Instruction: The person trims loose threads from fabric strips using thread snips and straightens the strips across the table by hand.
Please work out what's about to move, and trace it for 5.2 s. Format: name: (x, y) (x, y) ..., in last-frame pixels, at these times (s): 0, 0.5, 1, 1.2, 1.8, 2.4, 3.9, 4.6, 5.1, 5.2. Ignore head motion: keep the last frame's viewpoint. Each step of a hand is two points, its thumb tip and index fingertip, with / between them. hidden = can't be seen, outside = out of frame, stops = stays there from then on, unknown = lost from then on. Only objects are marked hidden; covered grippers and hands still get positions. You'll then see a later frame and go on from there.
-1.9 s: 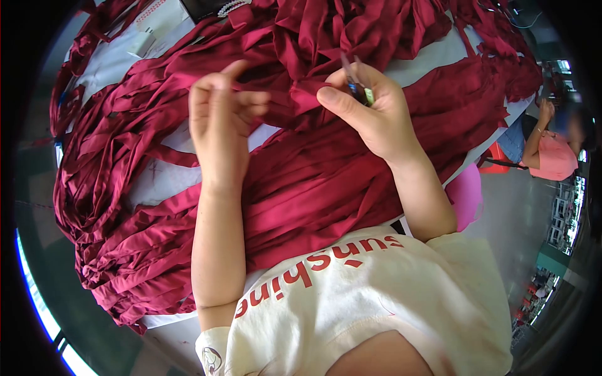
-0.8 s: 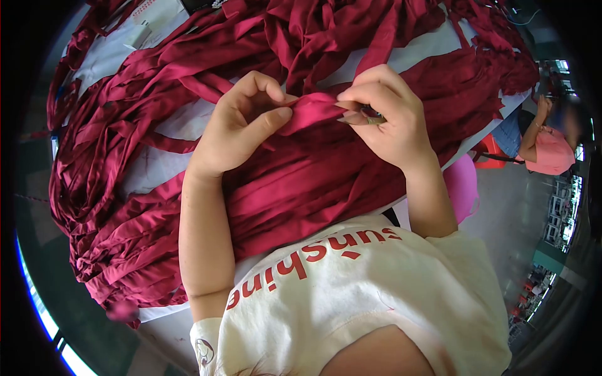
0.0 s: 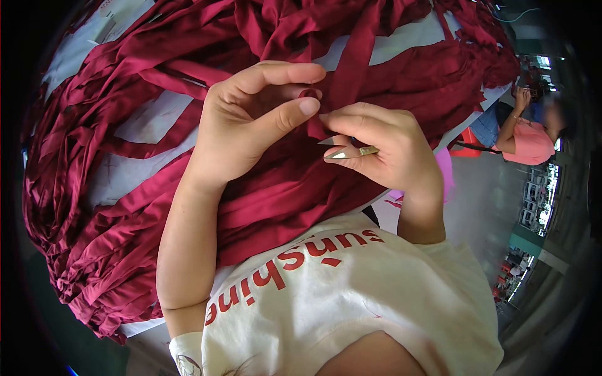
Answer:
thread snips with blue and green handle: (350, 149) (322, 105) (310, 110) (318, 110) (369, 87) (424, 96) (339, 72) (297, 68) (304, 57) (304, 50)
burgundy fabric strip: (317, 119) (307, 121) (308, 130) (308, 131) (313, 99) (291, 85) (271, 91) (247, 91) (256, 94) (240, 91)
left hand: (308, 104)/(315, 68) (299, 124)/(308, 76) (300, 127)/(311, 80) (301, 129)/(304, 72) (289, 112)/(280, 54) (274, 103)/(281, 92) (262, 90)/(224, 93) (266, 94)/(234, 91) (263, 97)/(236, 91) (251, 88)/(224, 88)
right hand: (334, 152)/(336, 123) (325, 108)/(341, 105) (315, 115)/(331, 111) (322, 113)/(336, 109) (344, 91)/(336, 70) (368, 118)/(371, 68) (303, 97)/(307, 87) (275, 77)/(289, 74) (282, 68)/(285, 76) (287, 60)/(287, 66)

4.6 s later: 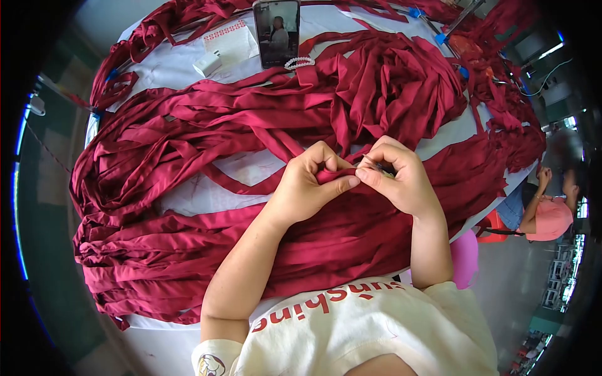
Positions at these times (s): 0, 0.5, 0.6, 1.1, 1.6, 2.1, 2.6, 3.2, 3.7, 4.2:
thread snips with blue and green handle: (374, 167) (379, 160) (380, 156) (365, 168) (369, 173) (385, 172) (469, 211) hidden hidden (525, 169)
burgundy fabric strip: (343, 175) (347, 177) (338, 171) (326, 165) (328, 175) (336, 181) (367, 171) (317, 112) (368, 80) hidden
left hand: (354, 180)/(336, 173) (350, 180)/(337, 173) (343, 172)/(330, 169) (334, 161)/(322, 178) (331, 171)/(325, 184) (344, 167)/(326, 184) (273, 140)/(283, 123) unknown
right hand: (362, 171)/(369, 170) (366, 165)/(365, 169) (369, 160)/(368, 163) (365, 176)/(372, 164) (355, 173)/(369, 171) (361, 178)/(369, 158) (442, 210)/(459, 204) (517, 104)/(513, 102) (546, 164)/(539, 164) (531, 148)/(528, 138)

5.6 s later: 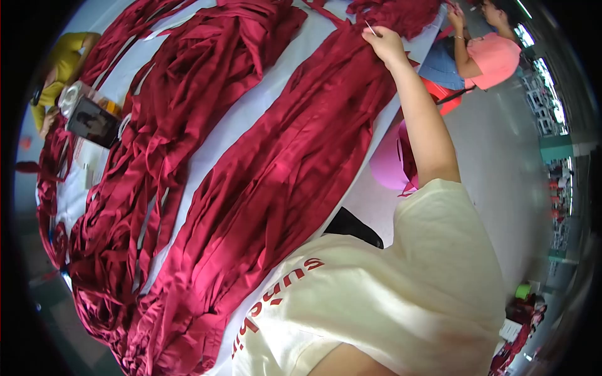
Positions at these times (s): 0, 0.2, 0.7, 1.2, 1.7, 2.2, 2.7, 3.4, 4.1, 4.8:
thread snips with blue and green handle: (372, 30) hidden hidden hidden (172, 163) (173, 147) (163, 136) (184, 181) (180, 157) (177, 130)
burgundy fabric strip: (268, 179) (245, 215) (215, 256) (219, 241) hidden hidden hidden hidden hidden hidden
burgundy fabric strip: hidden hidden hidden hidden (155, 190) (170, 166) (183, 169) (191, 190) (173, 184) (169, 173)
left hand: (150, 375)/(139, 374) outside (154, 361)/(142, 362) (123, 352)/(106, 361) (152, 215)/(138, 203) (175, 171)/(166, 154) (178, 186)/(173, 160) (191, 195)/(175, 162) (175, 200)/(149, 165) (161, 194)/(167, 186)
right hand: (363, 34)/(364, 30) (374, 25)/(378, 19) (398, 11)/(404, 10) outside (177, 168)/(175, 157) (142, 142)/(155, 149) (164, 140)/(181, 129) (181, 178)/(195, 165) (170, 180)/(168, 159) (168, 146)/(175, 143)

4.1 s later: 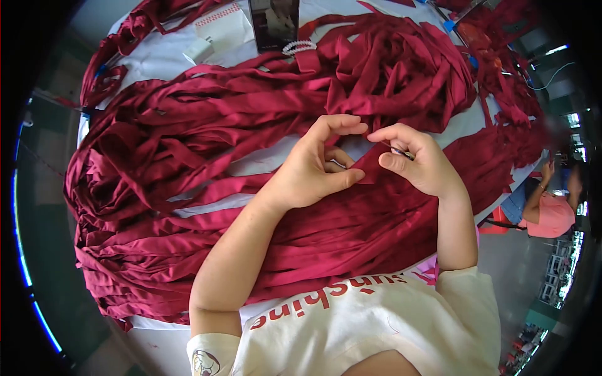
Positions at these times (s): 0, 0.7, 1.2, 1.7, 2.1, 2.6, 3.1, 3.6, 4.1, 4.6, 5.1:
thread snips with blue and green handle: (400, 151) (424, 134) (421, 149) (400, 128) (397, 166) (373, 155) (394, 140) (388, 156) (380, 141) (376, 165) (372, 157)
burgundy fabric strip: (369, 164) (377, 152) (373, 158) (370, 138) (365, 136) (370, 143) (367, 139) (356, 146) (364, 140) (374, 143) (372, 142)
left hand: (357, 177)/(356, 122) (356, 163)/(355, 157) (349, 159)/(347, 153) (352, 156)/(353, 157) (347, 145)/(350, 147) (358, 155)/(360, 152) (345, 142)/(347, 146) (358, 160)/(346, 135) (349, 146)/(348, 141) (354, 155)/(354, 148) (355, 157)/(355, 151)
right hand: (379, 161)/(373, 135) (404, 135)/(404, 136) (398, 154)/(404, 154) (384, 123)/(389, 114) (407, 151)/(385, 160) (381, 155)/(379, 164) (375, 149)/(377, 129) (367, 152)/(372, 154) (389, 148)/(377, 143) (388, 162)/(380, 171) (383, 155)/(381, 164)

